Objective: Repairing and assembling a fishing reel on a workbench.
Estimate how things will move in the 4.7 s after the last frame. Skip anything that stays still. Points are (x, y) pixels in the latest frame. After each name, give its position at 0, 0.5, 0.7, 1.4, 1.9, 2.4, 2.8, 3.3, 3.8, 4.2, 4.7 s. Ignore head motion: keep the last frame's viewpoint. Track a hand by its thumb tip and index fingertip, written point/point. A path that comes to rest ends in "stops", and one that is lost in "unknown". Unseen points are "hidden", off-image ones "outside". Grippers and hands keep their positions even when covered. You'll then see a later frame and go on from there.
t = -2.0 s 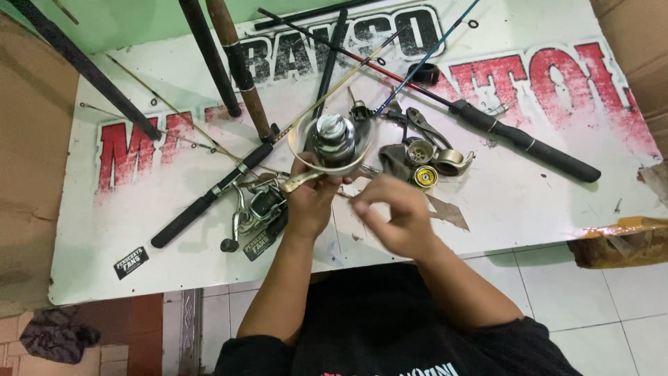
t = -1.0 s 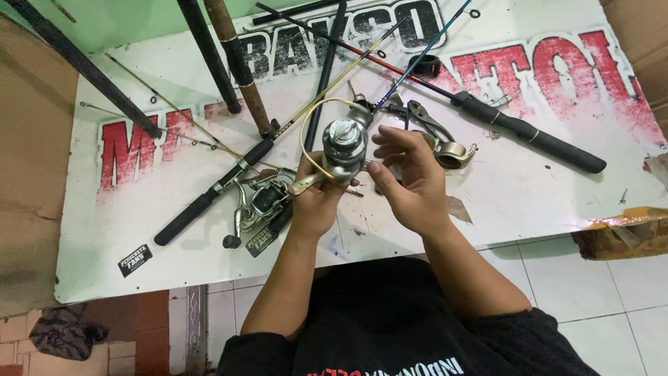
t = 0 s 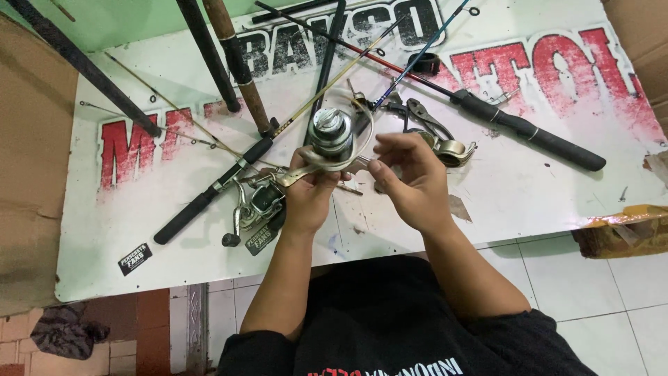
silver spinning reel with gold bail: (331, 141) (343, 150) (344, 148) (349, 152) (347, 155) (350, 154) (343, 142) (344, 140) (320, 137) (325, 136) (348, 153)
left hand: (337, 169)/(326, 157) (346, 175)/(337, 160) (348, 171)/(337, 156) (346, 170)/(333, 157) (343, 172)/(325, 159) (345, 175)/(326, 163) (345, 166)/(328, 157) (353, 171)/(333, 161) (339, 164)/(320, 159) (337, 166)/(321, 157) (351, 182)/(339, 161)
right hand: (368, 165)/(378, 137) (355, 169)/(369, 126) (364, 161)/(375, 134) (394, 144)/(399, 115) (374, 142)/(374, 134) (372, 141)/(374, 135) (383, 145)/(403, 118) (361, 157)/(371, 129) (362, 195)/(368, 202) (373, 185)/(376, 195) (355, 180)/(376, 118)

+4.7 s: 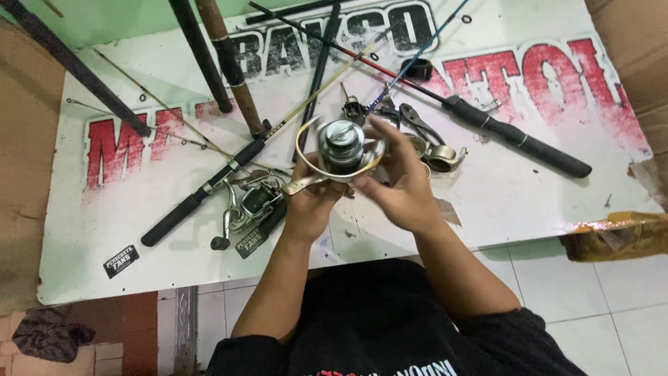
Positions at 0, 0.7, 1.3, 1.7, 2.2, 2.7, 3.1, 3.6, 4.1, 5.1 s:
silver spinning reel with gold bail: (339, 153) (305, 177) (312, 176) (306, 167) (314, 171) (327, 177) (332, 181) (332, 184) (338, 184) (336, 171)
left hand: (343, 181)/(331, 160) (289, 196)/(299, 177) (296, 188)/(298, 168) (291, 180)/(295, 161) (293, 179)/(302, 160) (318, 193)/(307, 159) (337, 204)/(316, 168) (348, 206)/(323, 171) (347, 210)/(332, 164) (334, 185)/(331, 153)
right hand: (347, 181)/(368, 117) (442, 138)/(449, 123) (404, 170)/(414, 155) (398, 182)/(402, 161) (404, 186)/(406, 164) (375, 171)/(375, 154) (351, 195)/(343, 162) (350, 195)/(348, 161) (358, 198)/(354, 160) (348, 190)/(347, 156)

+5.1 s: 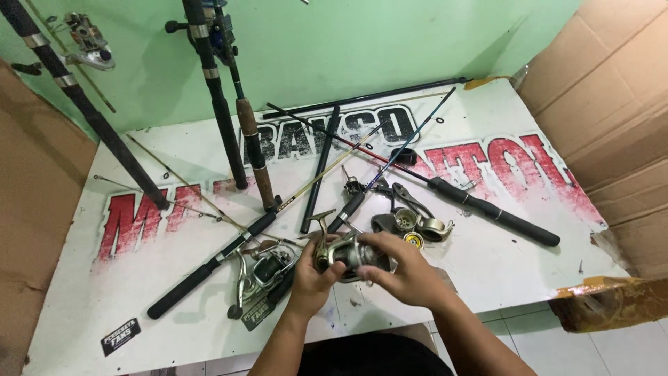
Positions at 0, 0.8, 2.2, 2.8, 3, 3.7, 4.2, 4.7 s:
silver spinning reel with gold bail: (344, 254) (338, 239) (342, 241) (338, 213) (332, 217) (335, 250) (336, 252) (341, 253)
left hand: (342, 267)/(337, 236) (327, 254)/(324, 229) (336, 253)/(325, 227) (340, 245)/(323, 230) (333, 246)/(318, 233) (349, 266)/(323, 233) (337, 249)/(328, 240) (348, 255)/(331, 242)
right hand: (359, 272)/(355, 240) (365, 258)/(360, 236) (346, 267)/(353, 235) (342, 296)/(353, 304) (353, 260)/(354, 257) (365, 248)/(360, 222) (362, 257)/(358, 245) (371, 254)/(367, 248)

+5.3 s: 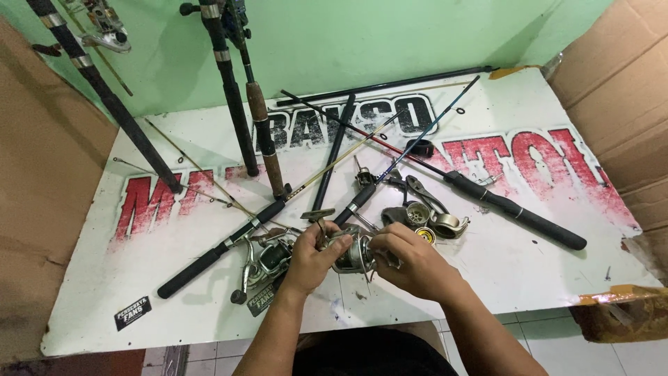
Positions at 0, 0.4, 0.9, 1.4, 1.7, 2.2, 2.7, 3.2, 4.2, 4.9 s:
silver spinning reel with gold bail: (348, 252) (349, 251) (349, 249) (343, 237) (345, 238) (350, 244) (347, 237) (347, 242) (345, 238) (344, 238)
left hand: (348, 235)/(343, 236) (351, 233)/(345, 235) (350, 227)/(348, 232) (349, 234)/(333, 228) (350, 229)/(336, 242) (348, 225)/(345, 230) (342, 225)/(336, 225) (344, 226)/(340, 229) (340, 223)/(335, 223) (341, 229)/(331, 226)
right hand: (379, 257)/(373, 248) (379, 253)/(371, 246) (376, 245)/(367, 247) (373, 241)/(370, 233) (373, 245)/(372, 234) (375, 252)/(372, 241) (371, 242)/(372, 231) (371, 241)/(370, 244) (372, 237)/(369, 240) (377, 245)/(370, 232)

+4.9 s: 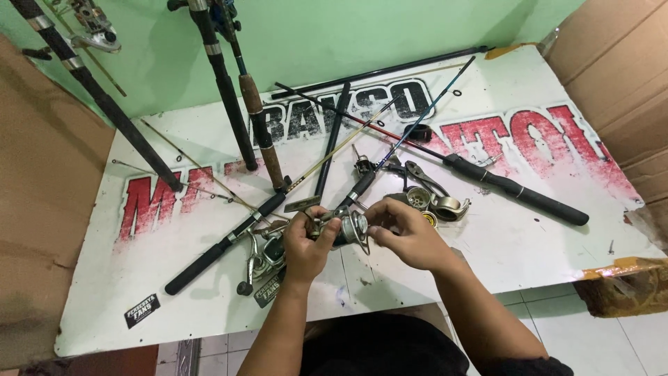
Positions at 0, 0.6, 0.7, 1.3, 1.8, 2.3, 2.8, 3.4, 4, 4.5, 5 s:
right hand: (375, 233)/(368, 221) (368, 233)/(366, 226) (370, 232)/(367, 225) (370, 231)/(367, 225) (377, 230)/(372, 231) (371, 238)/(370, 241) (369, 232)/(365, 230) (377, 225)/(372, 222) (369, 228)/(364, 233) stops

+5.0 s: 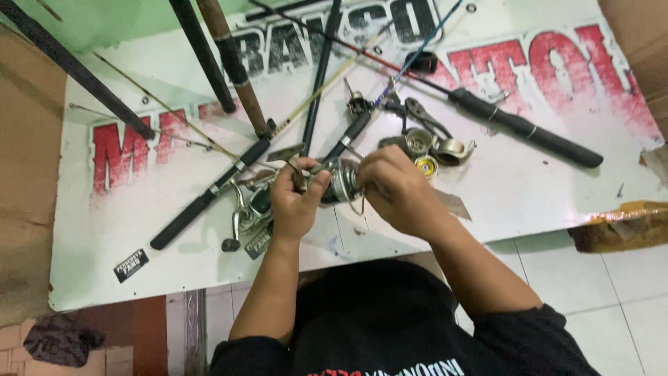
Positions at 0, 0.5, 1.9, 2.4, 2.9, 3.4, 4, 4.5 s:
right hand: (366, 181)/(357, 183) (369, 187)/(368, 173) (373, 175)/(369, 171) (366, 185)/(360, 173) (370, 178)/(369, 170) (376, 175)/(370, 165) (375, 181)/(373, 172) (380, 172)/(375, 164)

